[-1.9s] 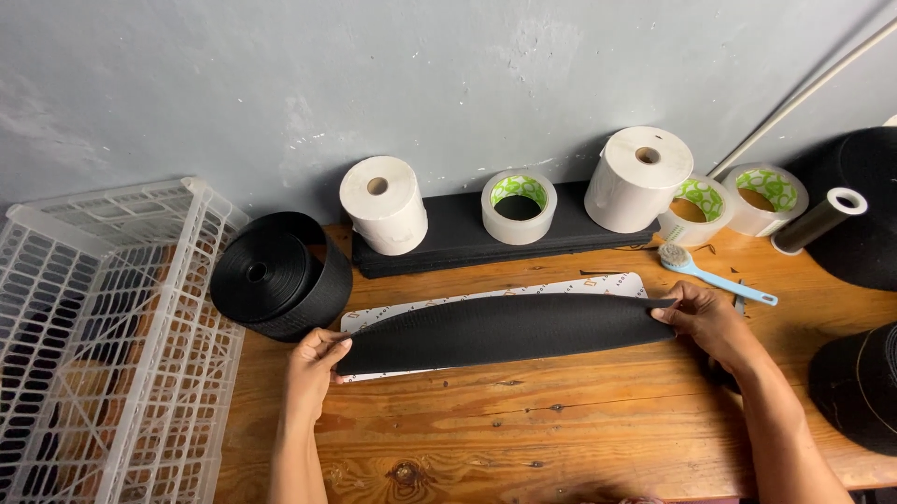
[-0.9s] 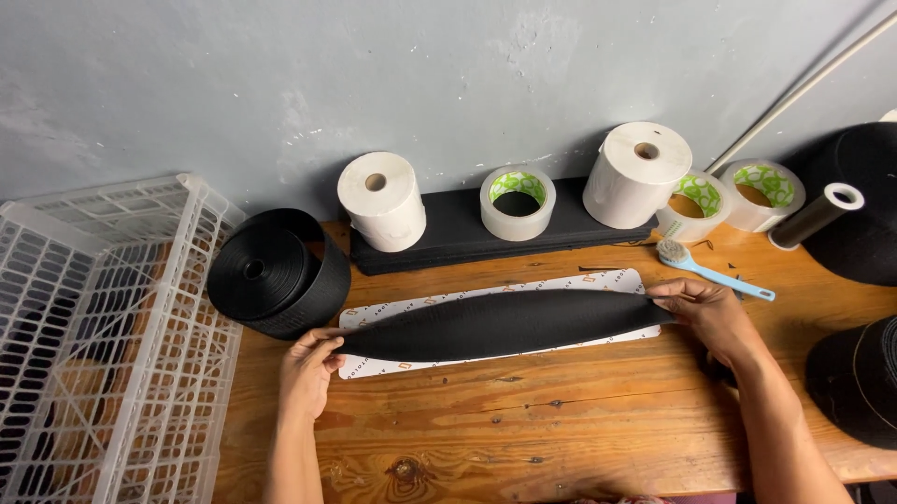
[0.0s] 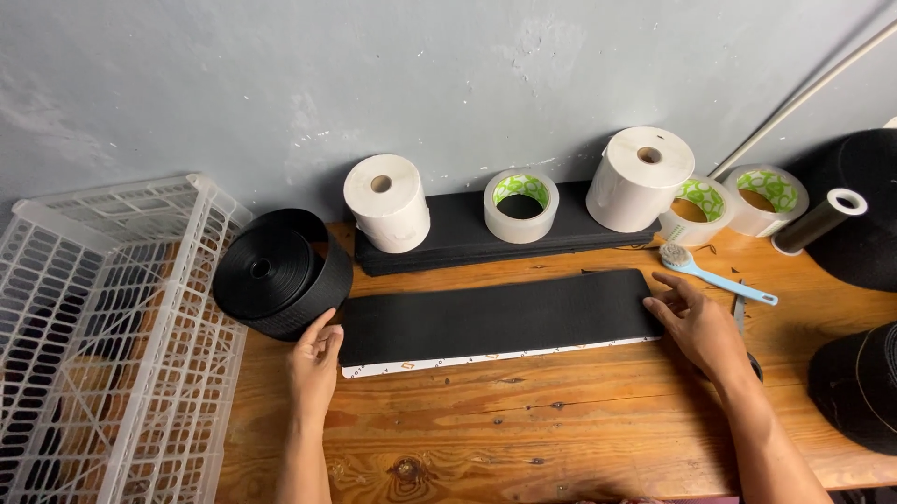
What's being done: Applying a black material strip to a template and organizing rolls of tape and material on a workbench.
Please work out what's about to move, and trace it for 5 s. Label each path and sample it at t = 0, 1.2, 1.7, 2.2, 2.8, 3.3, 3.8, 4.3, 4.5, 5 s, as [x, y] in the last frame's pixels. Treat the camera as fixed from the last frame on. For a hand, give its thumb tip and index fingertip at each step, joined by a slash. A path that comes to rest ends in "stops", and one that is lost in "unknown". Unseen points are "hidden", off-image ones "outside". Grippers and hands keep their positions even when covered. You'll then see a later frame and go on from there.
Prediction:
cut black fabric strip: [499, 318] [502, 321] [483, 303] [504, 171] [518, 166] [351, 191] [384, 181] [515, 153] [505, 158] [538, 159]
large white label roll: [639, 179] [639, 179] [639, 179] [639, 179] [639, 179] [639, 179] [639, 179] [641, 185] [645, 177] [780, 123]
left hand: [338, 331]/[334, 312] [361, 342]/[338, 313] [315, 317]/[314, 310] [299, 197]/[270, 179] [455, 211]/[458, 175] [419, 183]/[392, 168] [436, 193]/[413, 176] [516, 170]/[512, 138] [512, 168]/[511, 143] [539, 177]/[536, 170]
right hand: [648, 301]/[655, 276] [631, 316]/[653, 275] [657, 297]/[664, 291] [709, 168]/[721, 183] [658, 171]/[652, 174] [673, 154]/[650, 139] [626, 184]/[652, 137] [613, 193]/[663, 138] [620, 187]/[665, 135] [760, 134]/[845, 94]

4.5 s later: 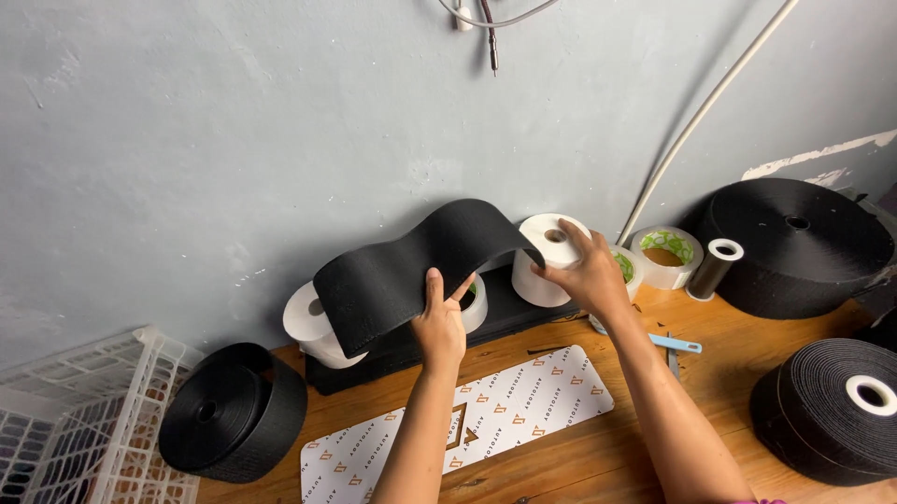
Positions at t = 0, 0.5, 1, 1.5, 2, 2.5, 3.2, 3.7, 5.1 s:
cut black fabric strip: [423, 266] [459, 259] [457, 254] [453, 249] [449, 257] [447, 257] [430, 261] [423, 272] [422, 267]
large white label roll: [551, 259] [636, 203] [629, 205] [581, 232] [576, 239] [556, 252] [543, 260] stops
clear tape roll with green core: [472, 302] [472, 302] [472, 302] [472, 302] [472, 302] [472, 302] [472, 302] [472, 302] [438, 319]
left hand: [430, 274]/[426, 252] [462, 274]/[460, 268] [495, 288]/[492, 271] [478, 300]/[482, 278] [488, 303]/[485, 296] [487, 303]/[484, 299] [483, 287]/[485, 303] [432, 281]/[425, 288] [415, 278]/[398, 279]
right hand: [531, 272]/[560, 221] [622, 215]/[676, 175] [612, 225]/[670, 170] [560, 248]/[602, 194] [556, 252]/[593, 199] [533, 264]/[567, 212] [525, 280]/[551, 228] [526, 280]/[552, 227] [467, 335]/[459, 317]

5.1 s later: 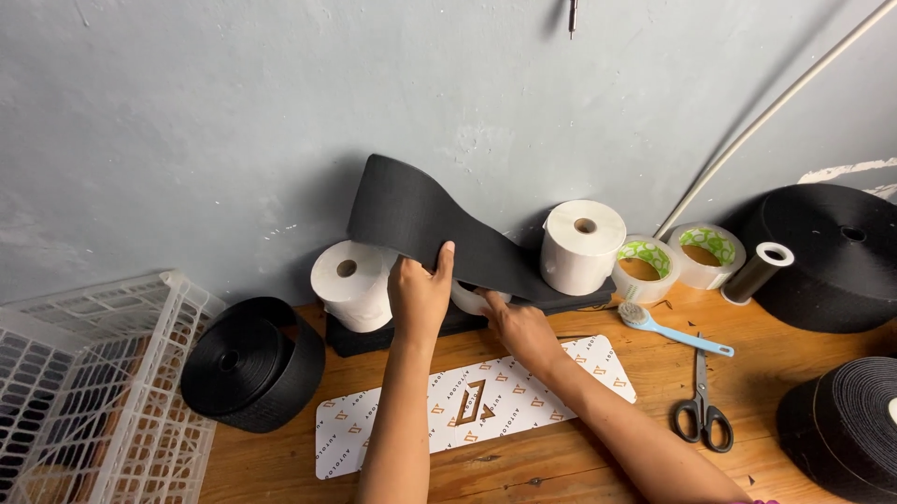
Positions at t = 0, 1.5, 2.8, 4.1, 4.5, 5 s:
cut black fabric strip: [455, 241] [439, 280] [440, 284] stops
white label roll: [353, 284] [353, 284] [353, 284] [353, 284] [335, 282] [333, 282]
clear tape roll with green core: [474, 295] [488, 267] [489, 273] [475, 278] stops
left hand: [447, 251]/[429, 250] [396, 245]/[363, 205] [355, 256]/[370, 250] [352, 260]/[359, 245] [373, 254]/[381, 234] [368, 257]/[377, 237]
right hand: [491, 315]/[485, 295] [504, 301]/[498, 283] [507, 303]/[504, 288] [385, 332]/[369, 301] [394, 320]/[389, 315] [389, 315]/[391, 327]

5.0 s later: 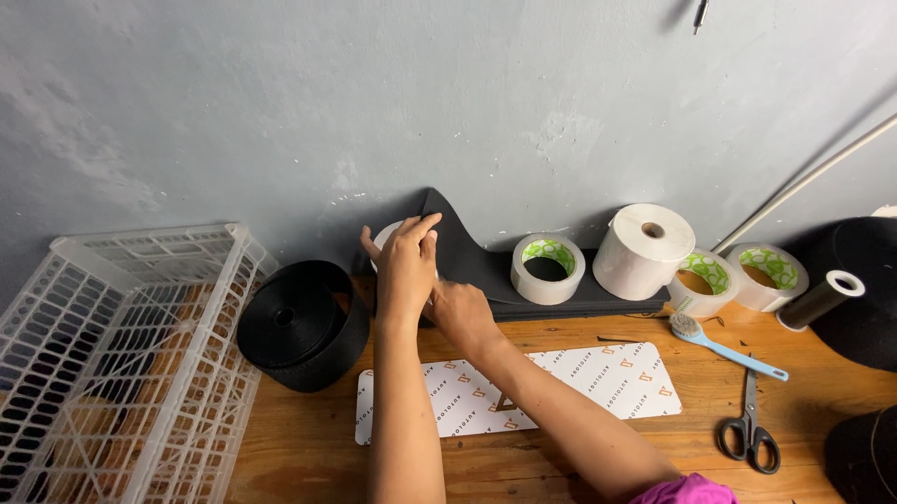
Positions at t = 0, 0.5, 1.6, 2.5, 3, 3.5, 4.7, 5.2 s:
cut black fabric strip: [493, 274] [495, 277] [504, 289] [510, 283] stops
white label roll: [391, 255] [412, 289] [486, 231] [418, 258] stops
left hand: [432, 234]/[442, 215] [427, 238]/[438, 217] [379, 285]/[384, 266] [382, 295]/[375, 264] [384, 250]/[362, 218] [501, 329]/[489, 338] [392, 329]/[370, 285] [344, 348]/[323, 304]
right hand: [438, 295]/[440, 307] [437, 310]/[420, 278] [493, 279]/[514, 235] [421, 288]/[421, 243] [465, 319]/[461, 283] [584, 319]/[587, 326] [568, 347]/[576, 345] [567, 345]/[576, 344]

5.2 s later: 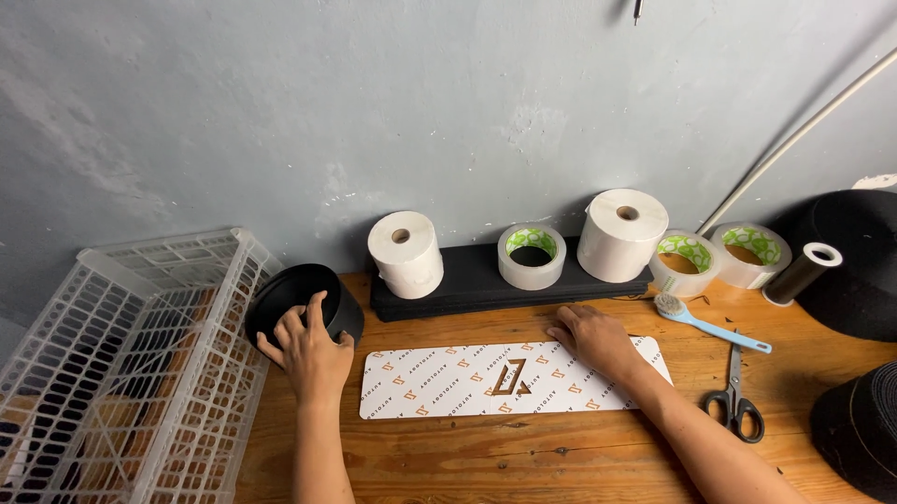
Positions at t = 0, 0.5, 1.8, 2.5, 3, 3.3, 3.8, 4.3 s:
small roll of black material: [303, 311] [317, 313] [324, 329] [316, 331] [309, 346] [314, 340] stops
left hand: [342, 339]/[320, 298] [355, 333]/[334, 301] [366, 368]/[361, 325] [342, 342]/[337, 313] [335, 324]/[302, 307] [343, 337]/[305, 302] [518, 372]/[514, 350] [503, 348]/[504, 340]
right hand: [554, 329]/[563, 327] [548, 330]/[563, 324] [526, 332]/[529, 327] [526, 345]/[529, 338] [572, 364]/[564, 355] [579, 366]/[575, 365] [583, 356]/[587, 358] [601, 309]/[598, 330]

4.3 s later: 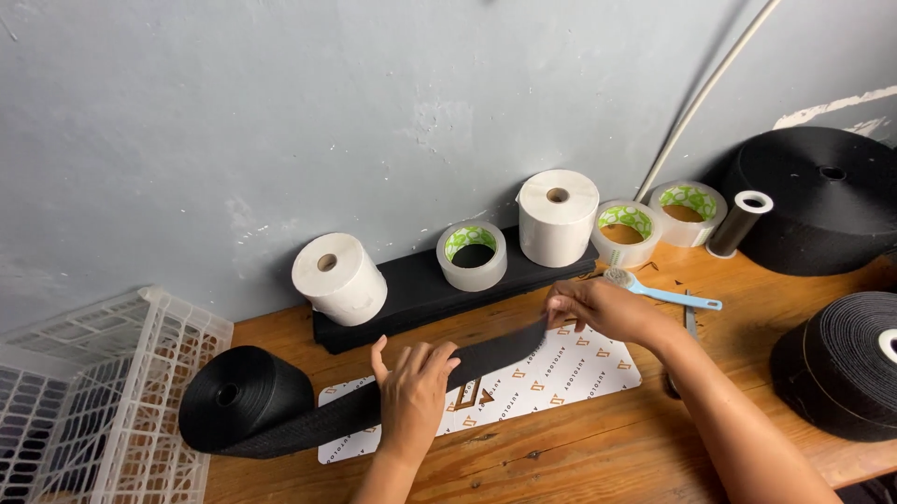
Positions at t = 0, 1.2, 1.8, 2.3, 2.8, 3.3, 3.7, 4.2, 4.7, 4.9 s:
white printed template card: [479, 391] [479, 391] [479, 391] [484, 394] [478, 355] [486, 359] [512, 348] [502, 352] [492, 350] [464, 362]
thin black offcut scrap: hidden [617, 295] [697, 437] hidden hidden hidden hidden hidden hidden hidden
left hand: [455, 361]/[454, 352] [476, 371]/[480, 360] [478, 370]/[481, 357] [479, 373]/[488, 361] [486, 406]/[504, 390] [492, 386]/[512, 377] [510, 361]/[510, 352] [520, 359]/[509, 337] [491, 369]/[491, 344] [461, 381]/[446, 363]
right hand: [550, 299]/[552, 320] [631, 294]/[617, 304] [719, 500]/outside [556, 398]/[549, 338] [538, 312]/[552, 304] [531, 329]/[533, 319] [544, 333]/[553, 324] [573, 332]/[574, 275] [568, 335]/[567, 307] [577, 325]/[570, 301]

